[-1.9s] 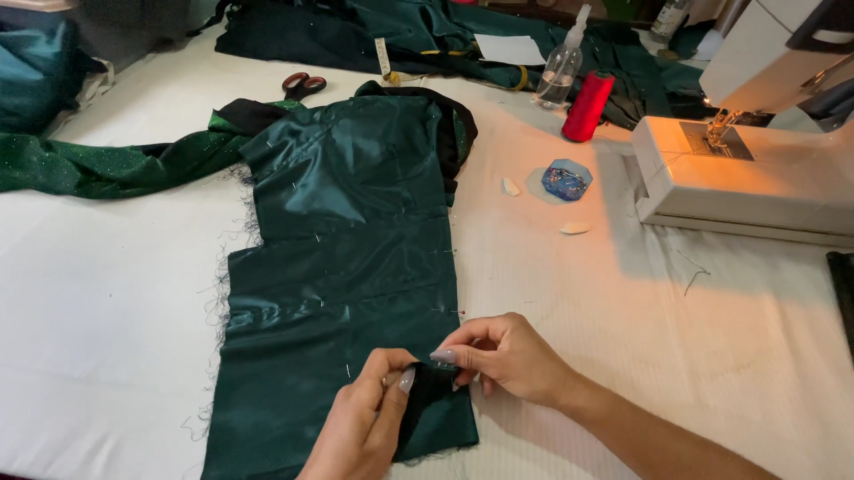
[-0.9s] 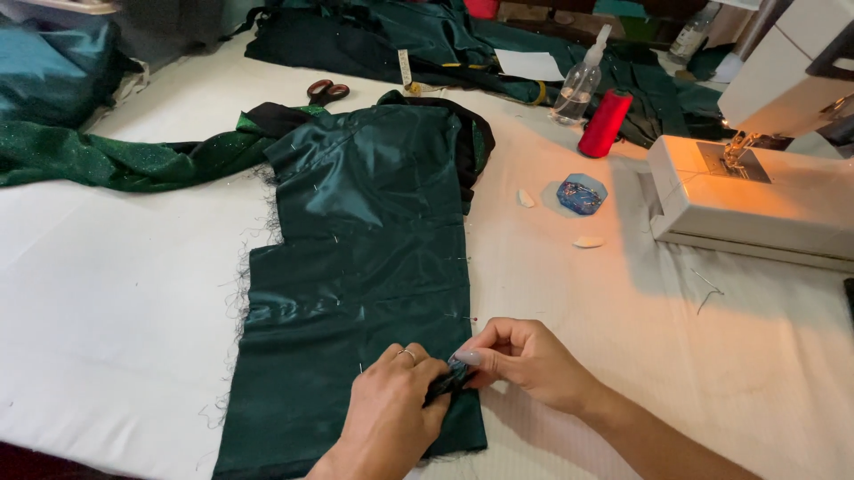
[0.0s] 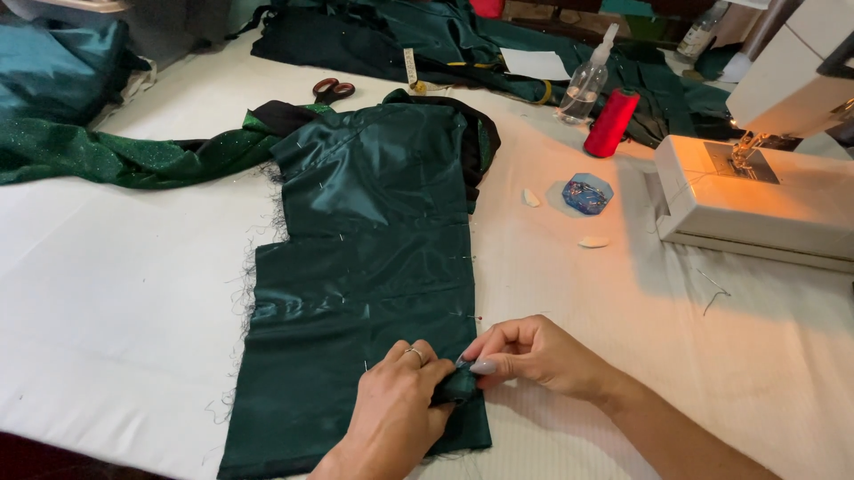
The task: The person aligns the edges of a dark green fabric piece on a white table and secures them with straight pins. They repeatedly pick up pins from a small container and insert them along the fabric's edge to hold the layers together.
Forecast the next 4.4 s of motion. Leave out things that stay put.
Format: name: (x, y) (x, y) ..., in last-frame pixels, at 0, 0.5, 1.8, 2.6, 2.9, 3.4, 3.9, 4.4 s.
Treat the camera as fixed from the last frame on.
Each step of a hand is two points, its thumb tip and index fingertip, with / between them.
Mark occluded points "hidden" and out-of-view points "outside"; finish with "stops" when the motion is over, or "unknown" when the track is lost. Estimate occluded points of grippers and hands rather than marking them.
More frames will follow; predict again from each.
green-headed straight pin: (467, 365) (472, 371) hidden hidden hidden hidden (480, 385) (480, 385)
left hand: (447, 402)/(449, 375) (443, 400)/(450, 375) (446, 397)/(444, 376) outside/(468, 471) (427, 463)/(423, 437) outside (475, 444)/(477, 407) (461, 448)/(469, 417)
right hand: (479, 364)/(482, 372) (487, 371)/(477, 373) (479, 372)/(476, 388) (466, 410)/(501, 390) (470, 423)/(506, 397) (475, 431)/(497, 404) (547, 339)/(542, 338) (539, 326)/(537, 328)

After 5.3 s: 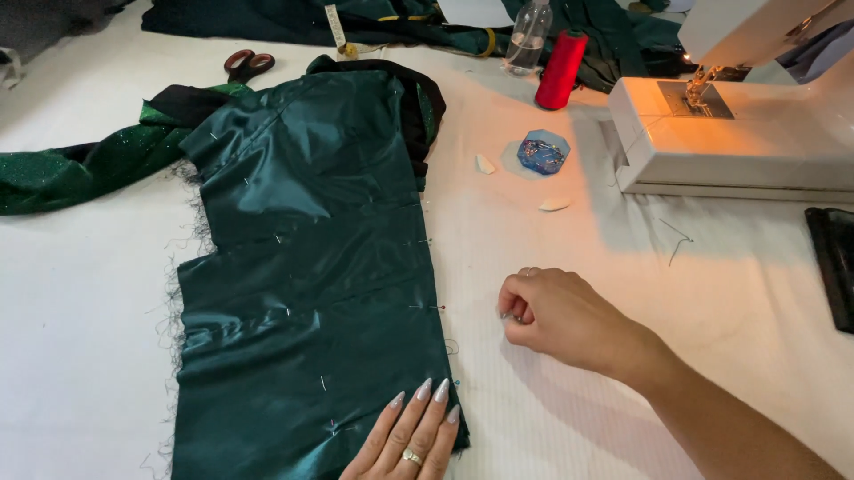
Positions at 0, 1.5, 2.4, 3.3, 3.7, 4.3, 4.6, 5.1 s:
green-headed straight pin: (452, 383) hidden hidden (427, 385) (432, 381) (448, 381) stops
teal-headed straight pin: (507, 317) (525, 314) stops
left hand: (451, 454)/(455, 414) (417, 422)/(426, 408) (403, 418)/(391, 414) (387, 419)/(396, 431) (417, 441)/(410, 445) (425, 466)/(411, 456) (426, 456)/(409, 452) (428, 473)/(412, 455)
right hand: (515, 324)/(510, 324) (445, 408)/(444, 401) (441, 393)/(431, 380) (452, 378)/(432, 388) (475, 365)/(441, 375) (467, 374)/(453, 380) (470, 386)/(469, 382) (464, 387)/(471, 391)

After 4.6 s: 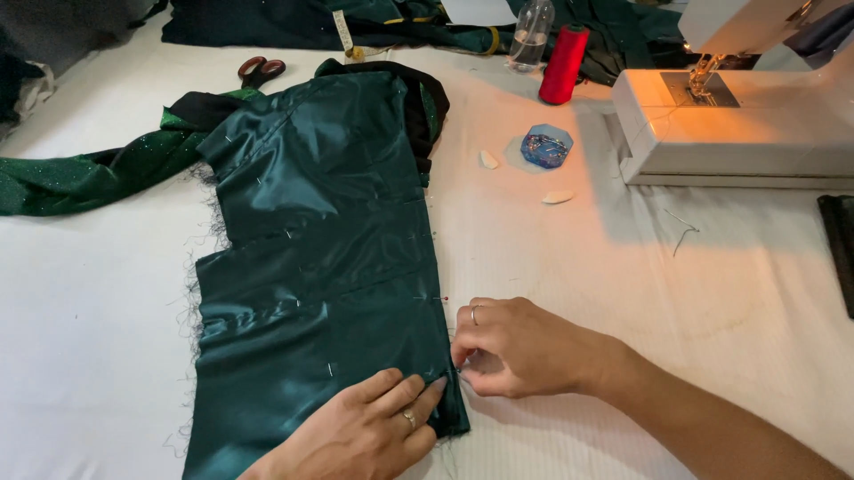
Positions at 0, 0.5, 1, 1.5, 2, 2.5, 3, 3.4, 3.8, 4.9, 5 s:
green-headed straight pin: (456, 371) (454, 371) (451, 351) (450, 359) (436, 364) (434, 367) (433, 370) (426, 372) (426, 360) (433, 347) (432, 347)
left hand: (426, 438)/(411, 434) (429, 454)/(414, 438) (427, 457)/(418, 437) (428, 446)/(417, 432) (432, 447)/(421, 432) (436, 454)/(426, 436) (433, 454)/(421, 444) (409, 393)/(426, 397) (386, 383)/(411, 374) (406, 392)/(428, 363) (406, 396)/(427, 363)
right hand: (470, 372)/(468, 368) (464, 373)/(470, 377) (458, 354)/(448, 351) (456, 363)/(442, 354) (440, 365)/(430, 356) (440, 367)/(433, 363) (443, 370)/(434, 367) (437, 371)/(427, 370) (442, 361)/(426, 360) (443, 335)/(426, 338) (441, 335)/(424, 339)

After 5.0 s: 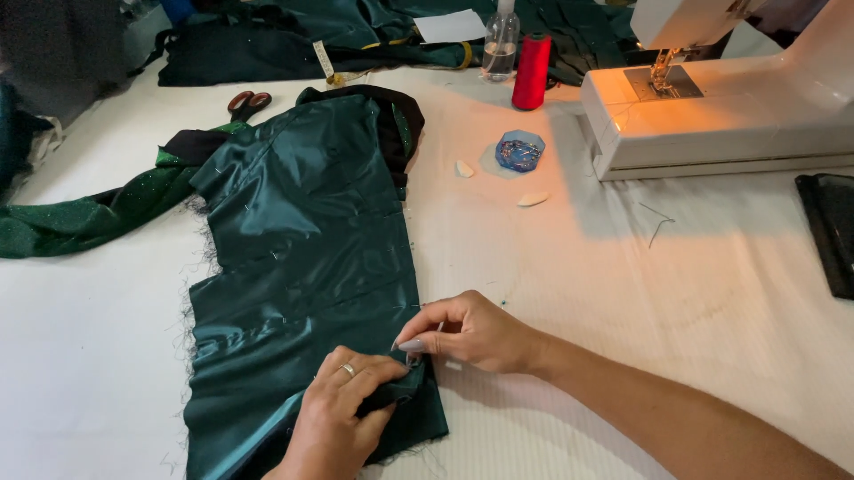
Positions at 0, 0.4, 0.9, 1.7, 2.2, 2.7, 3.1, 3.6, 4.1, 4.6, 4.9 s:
dark green satin fabric piece: (310, 287) (307, 290) (305, 288) (303, 288) (295, 293) (286, 293) (293, 289) stops
green-headed straight pin: (410, 355) (401, 356) (418, 356) (419, 365) (422, 369) (425, 373) stops
teal-headed straight pin: (506, 305) (506, 305) (506, 305) (506, 305) (506, 305) (502, 309) (499, 312) (494, 314) stops
left hand: (385, 403)/(403, 370) (380, 389)/(397, 365) (381, 384)/(397, 360) (377, 398)/(397, 369) (373, 406)/(404, 379) (414, 385)/(406, 380) (402, 415)/(413, 397) (417, 412)/(425, 403) (432, 440)/(435, 406) (431, 445)/(434, 409) (432, 433)/(432, 410)
right hand: (413, 342)/(398, 347) (412, 352)/(398, 352) (426, 362)/(425, 357) (408, 387)/(409, 351) (406, 390)/(408, 381) (410, 376)/(415, 376) (514, 314)/(495, 306) (513, 317)/(509, 317) stops

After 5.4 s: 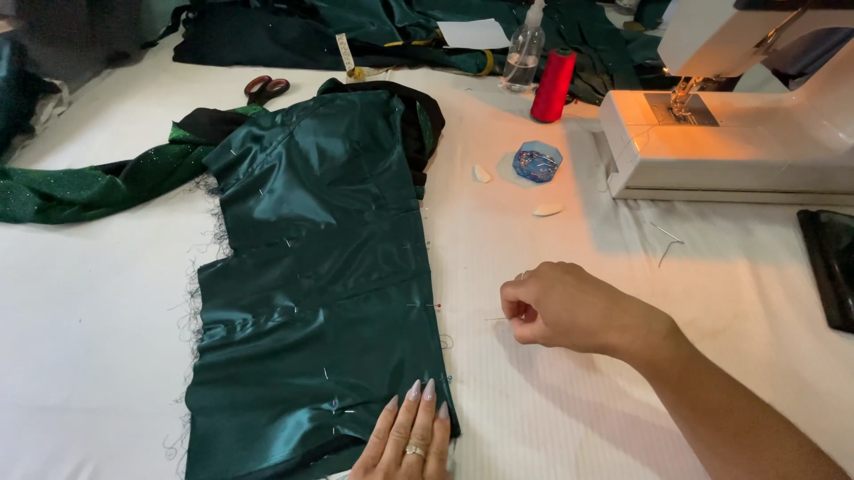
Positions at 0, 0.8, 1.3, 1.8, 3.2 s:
teal-headed straight pin: (499, 319) (490, 336) (483, 328) hidden (443, 398)
right hand: (528, 324)/(530, 330) (517, 336)/(511, 335) (511, 328)/(515, 332) (461, 415)/(459, 412) (455, 399)/(449, 389)

